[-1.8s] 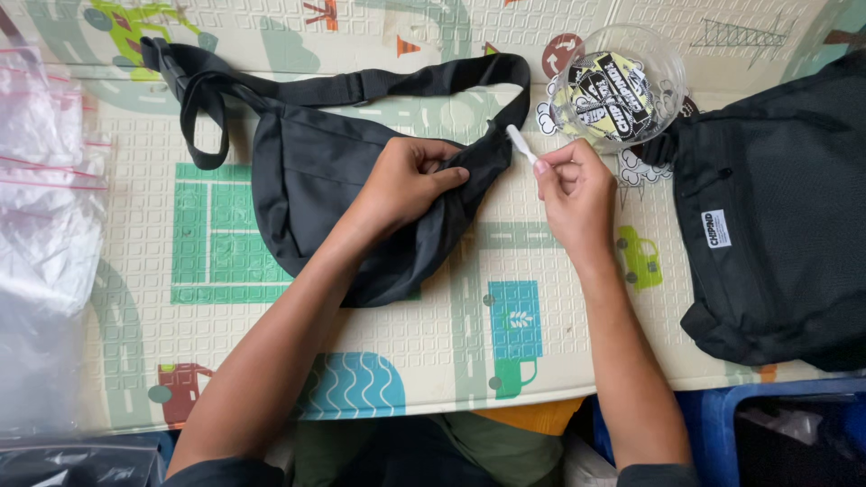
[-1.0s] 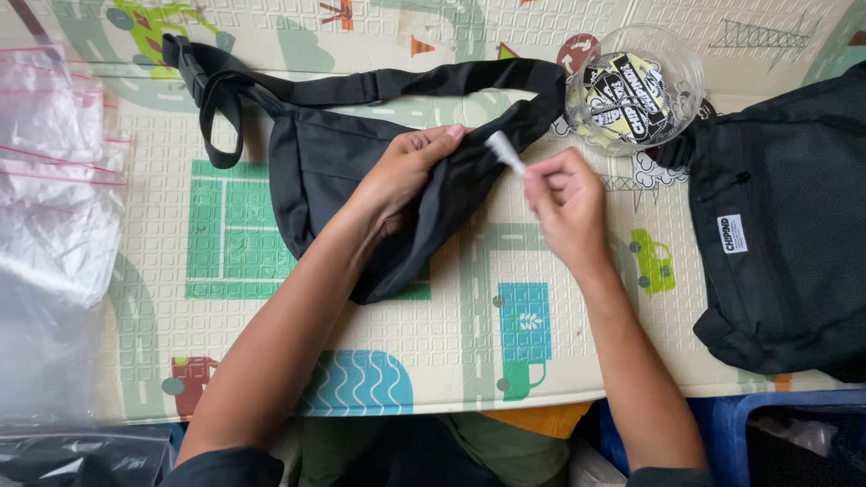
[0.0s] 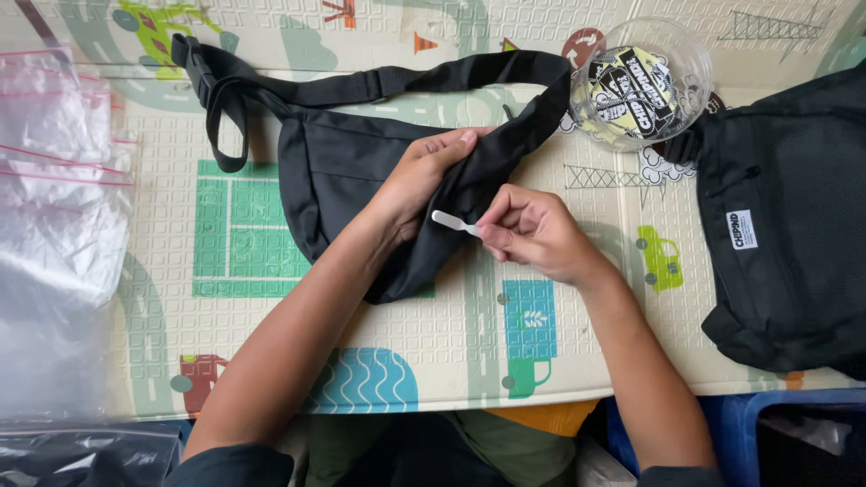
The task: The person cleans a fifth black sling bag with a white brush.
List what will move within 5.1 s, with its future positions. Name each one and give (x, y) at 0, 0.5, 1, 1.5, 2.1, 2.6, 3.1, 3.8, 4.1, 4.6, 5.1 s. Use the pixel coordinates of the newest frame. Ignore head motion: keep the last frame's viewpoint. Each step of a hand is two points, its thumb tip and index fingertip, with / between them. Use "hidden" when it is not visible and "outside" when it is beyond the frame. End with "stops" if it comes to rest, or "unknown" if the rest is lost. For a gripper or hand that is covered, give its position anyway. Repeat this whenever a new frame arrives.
black sling bag with white label: (390, 189) (386, 192) (381, 192) (424, 158) (428, 149) (438, 159) (426, 170) (413, 177) (420, 175) (418, 175) (413, 177)
white toothbrush: (470, 229) (561, 140) (531, 163) (565, 143) (569, 138) (564, 159) (537, 167) (551, 166) (585, 146) (539, 186) (537, 170)
left hand: (473, 136)/(493, 132) (482, 156)/(497, 151) (475, 132)/(490, 122) (517, 236)/(499, 215) (495, 200)/(485, 197) (510, 182)/(490, 188) (480, 191)/(473, 173) (486, 199)/(479, 192) (497, 196)/(474, 190) (472, 208)/(482, 187) (483, 164)/(472, 169)
right hand: (473, 233)/(478, 227) (568, 146)/(570, 148) (535, 172)/(530, 174) (533, 165)/(544, 153) (562, 149)/(546, 181) (503, 177)/(510, 182) (504, 197)/(524, 211) (554, 169)/(544, 207) (588, 150)/(576, 181) (546, 187)/(542, 227) (546, 173)/(551, 175)

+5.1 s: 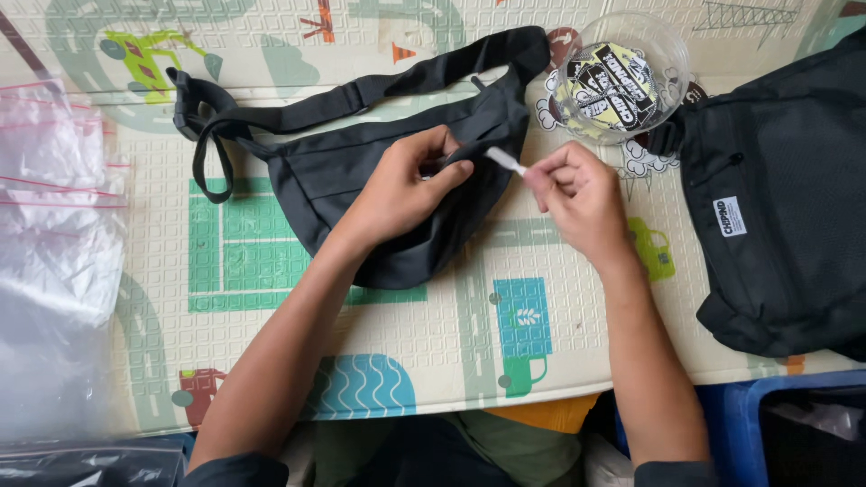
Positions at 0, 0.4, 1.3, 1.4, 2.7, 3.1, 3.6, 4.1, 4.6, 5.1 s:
black sling bag with white label: (396, 183) (395, 179) (399, 180) (398, 179) (404, 181) (409, 180) (426, 178) (414, 176) (418, 174) (435, 164)
white toothbrush: (520, 169) (469, 223) (462, 219) (507, 159) (464, 235) (480, 188) (524, 144) (474, 207) (544, 153) (520, 173)
left hand: (465, 166)/(454, 171) (457, 152)/(453, 164) (443, 133)/(455, 145) (452, 131)/(461, 139) (437, 125)/(446, 144) (440, 123)/(454, 129) (453, 133)/(460, 143) (438, 125)/(435, 141) (504, 191)/(462, 159) (487, 180)/(454, 191)
right hand: (529, 171)/(535, 173) (479, 224)/(485, 224) (480, 208)/(480, 206) (520, 164)/(521, 158) (473, 235)/(475, 227) (492, 189)/(489, 187) (541, 155)/(539, 150) (488, 210)/(487, 209) (521, 174)/(522, 173) (490, 200)/(497, 196)

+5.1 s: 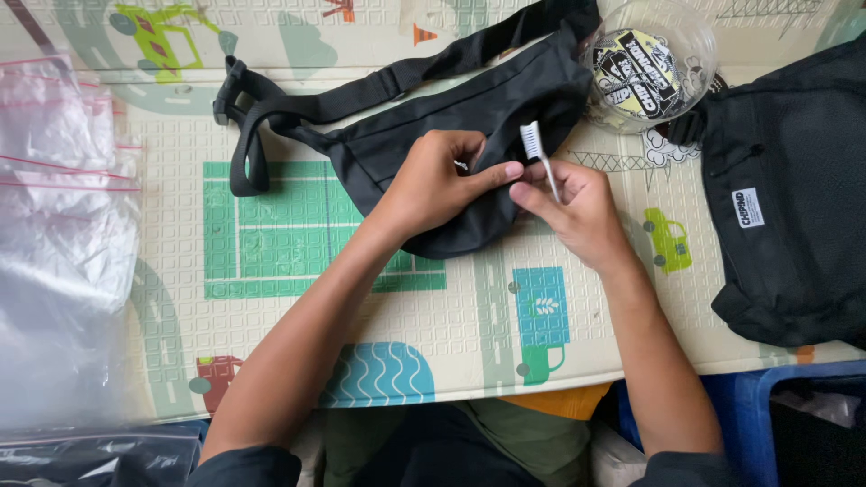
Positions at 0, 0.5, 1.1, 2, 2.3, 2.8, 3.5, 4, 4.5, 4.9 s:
black sling bag with white label: (457, 149) (507, 148) (515, 162) (506, 163) (504, 165) (503, 162) (502, 160) (502, 159) (499, 157) (479, 169)
white toothbrush: (544, 160) (620, 203) (611, 227) (564, 248) (574, 242) (605, 219) (552, 258) (603, 204) (532, 265) (556, 201)
left hand: (513, 166)/(478, 178) (521, 264)/(506, 239) (524, 263)/(512, 244) (518, 245)/(516, 232) (529, 232)/(511, 229) (516, 214)/(506, 211) (519, 192)/(510, 193) (515, 195)/(504, 201) (512, 192)/(501, 192) (496, 201)/(479, 187)
right hand: (512, 187)/(518, 183) (572, 219)/(583, 232) (609, 228)/(605, 244) (575, 251)/(581, 250) (582, 247)/(591, 251) (615, 225)/(621, 232) (563, 262)/(568, 264) (608, 210)/(618, 220) (541, 272)/(545, 277) (546, 215)/(565, 181)

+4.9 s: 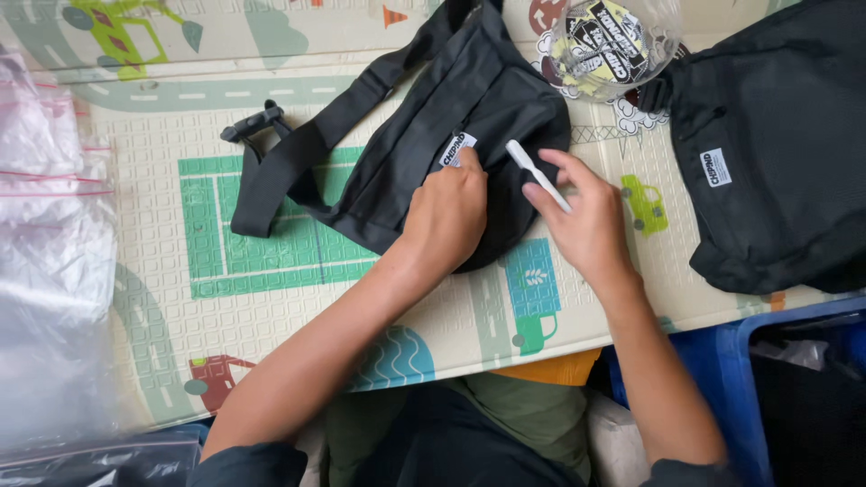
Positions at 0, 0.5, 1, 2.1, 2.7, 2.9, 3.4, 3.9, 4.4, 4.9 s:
black sling bag with white label: (460, 149) (464, 115) (461, 117) (466, 123) (467, 125) (467, 124) (476, 120) (479, 116) (474, 124) (475, 125)
white toothbrush: (537, 174) (558, 115) (545, 194) (456, 244) (559, 194) (576, 181) (540, 203) (468, 242) (520, 180) (594, 172)
left hand: (479, 179)/(461, 167) (478, 221)/(468, 208) (488, 183)/(486, 194) (442, 192)/(452, 150) (436, 197)/(451, 152) (438, 197)/(453, 145) (448, 240)/(443, 215) (434, 189)/(432, 195) (419, 181)/(424, 188) (432, 194)/(437, 199)
right hand: (529, 189)/(545, 154) (554, 131)/(556, 101) (563, 198)/(559, 200) (472, 253)/(472, 257) (577, 201)/(575, 199) (592, 183)/(588, 182) (555, 205)/(552, 199) (475, 243)/(477, 239) (531, 190)/(535, 193) (609, 175)/(610, 179)

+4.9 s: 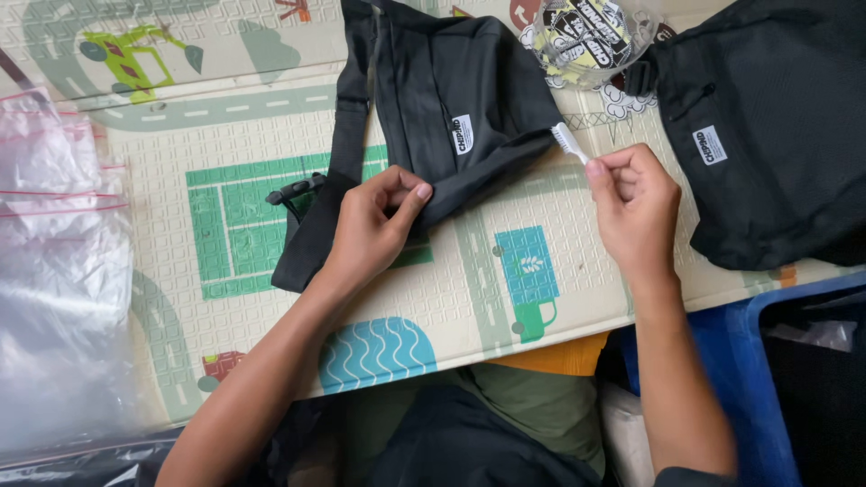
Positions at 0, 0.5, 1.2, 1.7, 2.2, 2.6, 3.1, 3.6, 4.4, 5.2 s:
black sling bag with white label: (460, 119) (469, 122) (467, 131) (449, 142) (441, 138) (430, 137) (404, 151) (400, 154) (401, 165) (396, 170)
white toothbrush: (582, 157) (607, 163) (525, 218) (446, 245) (419, 237) (396, 224) (421, 173) (413, 134) (413, 100) (430, 104)
left hand: (423, 189)/(428, 194) (456, 219)/(455, 212) (467, 256)/(478, 249) (387, 195)/(390, 166) (383, 274)/(357, 250) (354, 248)/(343, 250) (317, 252)/(317, 256) (321, 249)/(311, 254) (314, 260)/(326, 253) (334, 270)/(319, 260)
right hand: (596, 159)/(598, 163) (618, 169)/(623, 174) (540, 224)/(541, 223) (458, 241)/(454, 240) (425, 237)/(423, 230) (410, 226)/(403, 221) (432, 171)/(431, 169) (427, 136)/(426, 136) (428, 98)/(426, 98) (446, 107)/(446, 108)

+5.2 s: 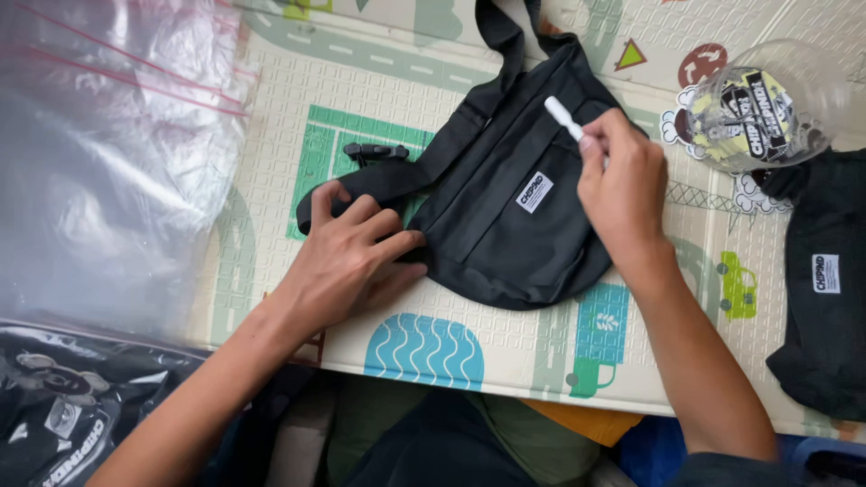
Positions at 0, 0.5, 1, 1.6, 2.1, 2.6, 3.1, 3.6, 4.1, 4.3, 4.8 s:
black sling bag with white label: (528, 187) (530, 190) (496, 192) (493, 199) (488, 194) (485, 190) (485, 181) (484, 179) (467, 177) (460, 176) (447, 182)
white toothbrush: (575, 131) (623, 86) (536, 162) (535, 156) (439, 270) (619, 153) (520, 199) (592, 190) (640, 194) (542, 225) (546, 257)
left hand: (424, 259)/(415, 244) (402, 248)/(409, 252) (400, 263)/(417, 260) (395, 283)/(404, 285) (386, 271)/(385, 284) (381, 257)/(378, 272) (388, 251)/(394, 247) (407, 265)/(413, 250) (378, 254)/(382, 260) (379, 258)/(396, 263) (454, 284)/(468, 264)
right hand: (589, 141)/(590, 142) (637, 97)/(637, 90) (550, 167)/(550, 160) (547, 161)/(548, 154) (450, 264)/(452, 266) (634, 164)/(636, 163) (532, 204)/(533, 197) (607, 199)/(609, 198) (656, 203)/(656, 200) (556, 233)/(552, 233) (557, 253)/(551, 249)

